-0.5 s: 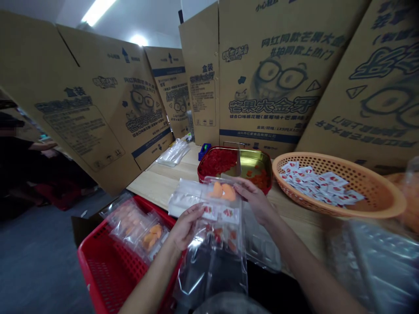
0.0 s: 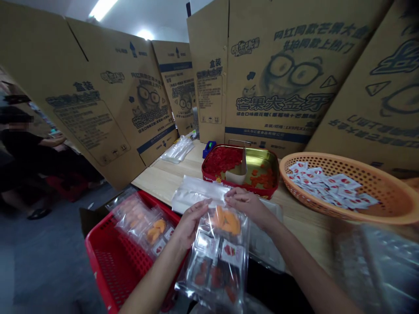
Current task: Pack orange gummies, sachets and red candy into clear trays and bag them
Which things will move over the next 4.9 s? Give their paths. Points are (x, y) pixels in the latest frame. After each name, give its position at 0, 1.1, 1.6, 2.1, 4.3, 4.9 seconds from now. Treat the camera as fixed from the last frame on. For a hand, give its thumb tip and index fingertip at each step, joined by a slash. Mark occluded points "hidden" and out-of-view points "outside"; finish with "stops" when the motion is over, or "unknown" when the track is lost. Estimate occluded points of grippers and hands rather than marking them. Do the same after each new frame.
filled clear candy tray: (217, 255) (158, 238) (164, 227) stops
clear plastic bag: (216, 257) (158, 238) (163, 227) stops
clear compartment tray: hidden hidden hidden hidden outside (363, 241)
left hand: (209, 206)/(211, 200) (146, 233)/(146, 231) unknown

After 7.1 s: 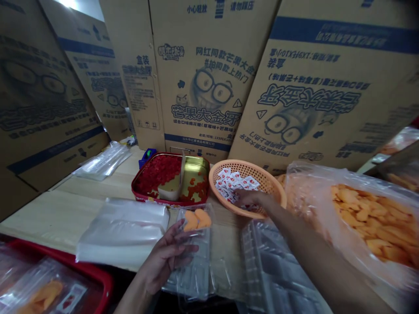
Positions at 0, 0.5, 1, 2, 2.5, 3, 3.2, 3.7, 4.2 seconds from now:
clear compartment tray: (195, 244) (194, 241) (197, 238) (199, 239) (198, 239) (192, 240) (193, 241) (149, 241) (132, 222)
orange mango gummy: (191, 221) (189, 217) (192, 214) (187, 215) (185, 214) (183, 214) (179, 220) (138, 223) (116, 212)
orange mango gummy: (203, 218) (201, 215) (203, 212) (198, 211) (196, 211) (194, 211) (190, 215) (150, 216) (126, 206)
white strawberry sachet: hidden hidden (203, 200) (189, 232) (188, 232) (184, 235) (179, 242) (137, 247) (119, 228)
white strawberry sachet: hidden hidden hidden (195, 247) (194, 248) (191, 250) (201, 235) (160, 233) (138, 214)
left hand: (187, 247)/(184, 220) (185, 242)/(183, 219) (192, 241)/(189, 215) (184, 248)/(184, 214) (183, 249)/(182, 215) (182, 251)/(179, 216) (175, 258)/(175, 221) (132, 260)/(131, 227) (115, 238)/(111, 215)
right hand: (238, 205)/(233, 195) (239, 194)/(236, 191) (209, 201)/(211, 198) (210, 218)/(205, 212) (216, 216)/(211, 215) (192, 252)/(190, 243) (210, 224)/(212, 223) unknown

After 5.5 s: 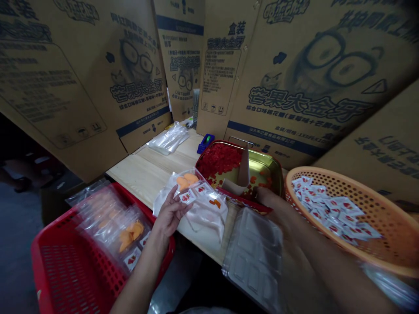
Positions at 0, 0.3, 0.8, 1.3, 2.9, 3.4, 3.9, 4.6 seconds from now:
small orange-red candies: hidden (255, 182) (205, 207) (198, 213) hidden hidden hidden (191, 219)
right hand: (256, 197)/(254, 197) (258, 188)/(258, 187) (209, 212)/(208, 210) (228, 195)/(224, 196) outside unknown

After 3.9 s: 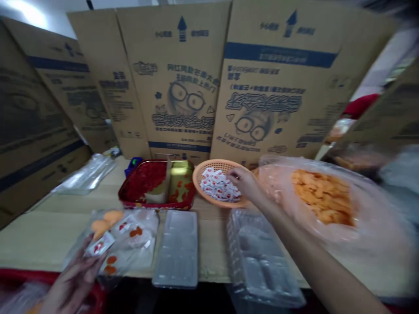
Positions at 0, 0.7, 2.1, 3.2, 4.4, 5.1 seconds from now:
clear compartment tray: hidden (113, 233) (109, 230) (117, 245) (120, 252) (135, 262)
clear tray lid: hidden hidden hidden (175, 250) (178, 247) (142, 262)
orange mango gummy: hidden (97, 220) (91, 220) (100, 232) (102, 239) (125, 240)
orange mango gummy: hidden (110, 211) (103, 210) (112, 222) (115, 229) hidden
white strawberry sachet: hidden (100, 236) (96, 235) (102, 249) (104, 257) (123, 262)
white strawberry sachet: hidden (121, 219) (114, 218) (124, 231) (126, 238) (144, 250)
small orange-red candies: hidden (132, 225) (126, 223) (136, 239) (139, 247) (152, 270)
small orange-red candies: hidden (109, 252) (106, 250) (111, 269) (113, 279) (121, 297)
small red candy: hidden hidden hidden (128, 258) (130, 267) (138, 293)
right hand: (232, 175)/(229, 176) (179, 191)/(179, 190) (137, 189)/(138, 192) (173, 216)/(178, 209) (177, 214)/(179, 209) (124, 218)/(130, 220)

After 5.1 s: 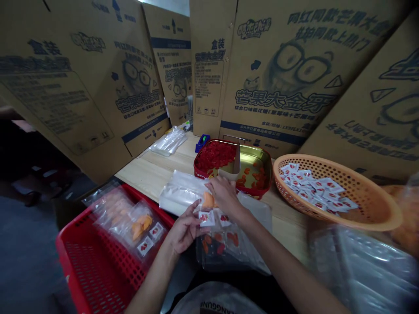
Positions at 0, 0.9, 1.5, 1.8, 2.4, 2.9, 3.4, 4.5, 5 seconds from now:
clear compartment tray: (217, 223) (218, 224) (253, 226) (255, 225) (272, 200) (262, 175) (254, 185) (227, 209) (220, 215)
clear tray lid: (221, 227) (218, 224) (254, 226) (256, 225) (274, 200) (268, 176) (259, 186) (229, 210) (220, 216)
clear plastic bag: hidden hidden (195, 200) (195, 200) (195, 194) (206, 229) (208, 231) (210, 256) (209, 262)
orange mango gummy: (208, 201) (209, 200) (249, 195) (254, 195) (286, 179) (287, 162) (278, 167) (232, 182) (220, 187)
orange mango gummy: hidden (219, 199) (264, 200) (268, 199) (300, 190) (299, 172) (291, 177) (246, 187) (234, 191)
white strawberry sachet: (206, 218) (206, 219) (242, 213) (245, 213) (268, 188) (262, 162) (251, 172) (218, 201) (209, 210)
white strawberry sachet: (225, 218) (226, 217) (266, 224) (269, 225) (288, 209) (274, 185) (266, 194) (240, 212) (232, 218)
small orange-red candies: (233, 238) (235, 239) (270, 247) (272, 246) (275, 224) (257, 195) (251, 206) (236, 233) (232, 238)
small orange-red candies: (206, 243) (207, 245) (237, 237) (239, 235) (248, 200) (238, 170) hidden hidden hidden
small red candy: (221, 249) (223, 252) (252, 250) (253, 248) (256, 216) (241, 186) hidden hidden hidden
left hand: (201, 222)/(199, 199) (209, 218)/(204, 199) (201, 181)/(199, 178) (198, 180)/(199, 181) (194, 179)/(195, 177) (202, 223)/(197, 212) (199, 220)/(194, 211) (206, 217)/(209, 214) (206, 217)/(209, 208)

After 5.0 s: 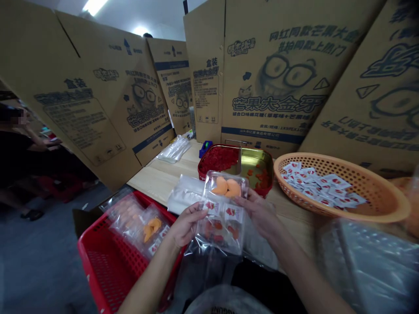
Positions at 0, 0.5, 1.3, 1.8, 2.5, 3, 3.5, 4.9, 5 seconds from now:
clear compartment tray: (222, 212) (213, 251) (152, 242) (167, 229) (167, 229) hidden hidden hidden hidden
clear tray lid: (222, 212) (211, 251) (154, 241) hidden hidden hidden hidden hidden hidden
clear plastic bag: (213, 253) (210, 251) (152, 242) (167, 229) (167, 229) hidden hidden hidden hidden
clear compartment tray: hidden hidden hidden outside outside outside (412, 284) (405, 282) (402, 281)
orange mango gummy: (220, 186) (207, 226) (145, 235) hidden hidden hidden hidden hidden hidden
orange mango gummy: (233, 188) (220, 229) (153, 228) hidden hidden hidden hidden hidden hidden
white strawberry sachet: (211, 207) (198, 251) (153, 252) hidden hidden hidden hidden hidden hidden
white strawberry sachet: (232, 213) (220, 257) (164, 237) hidden hidden hidden hidden hidden hidden
left hand: (209, 212)/(212, 206) (204, 214)/(206, 203) (135, 228)/(137, 228) unknown
right hand: (235, 196)/(235, 185) (219, 216)/(221, 218) unknown

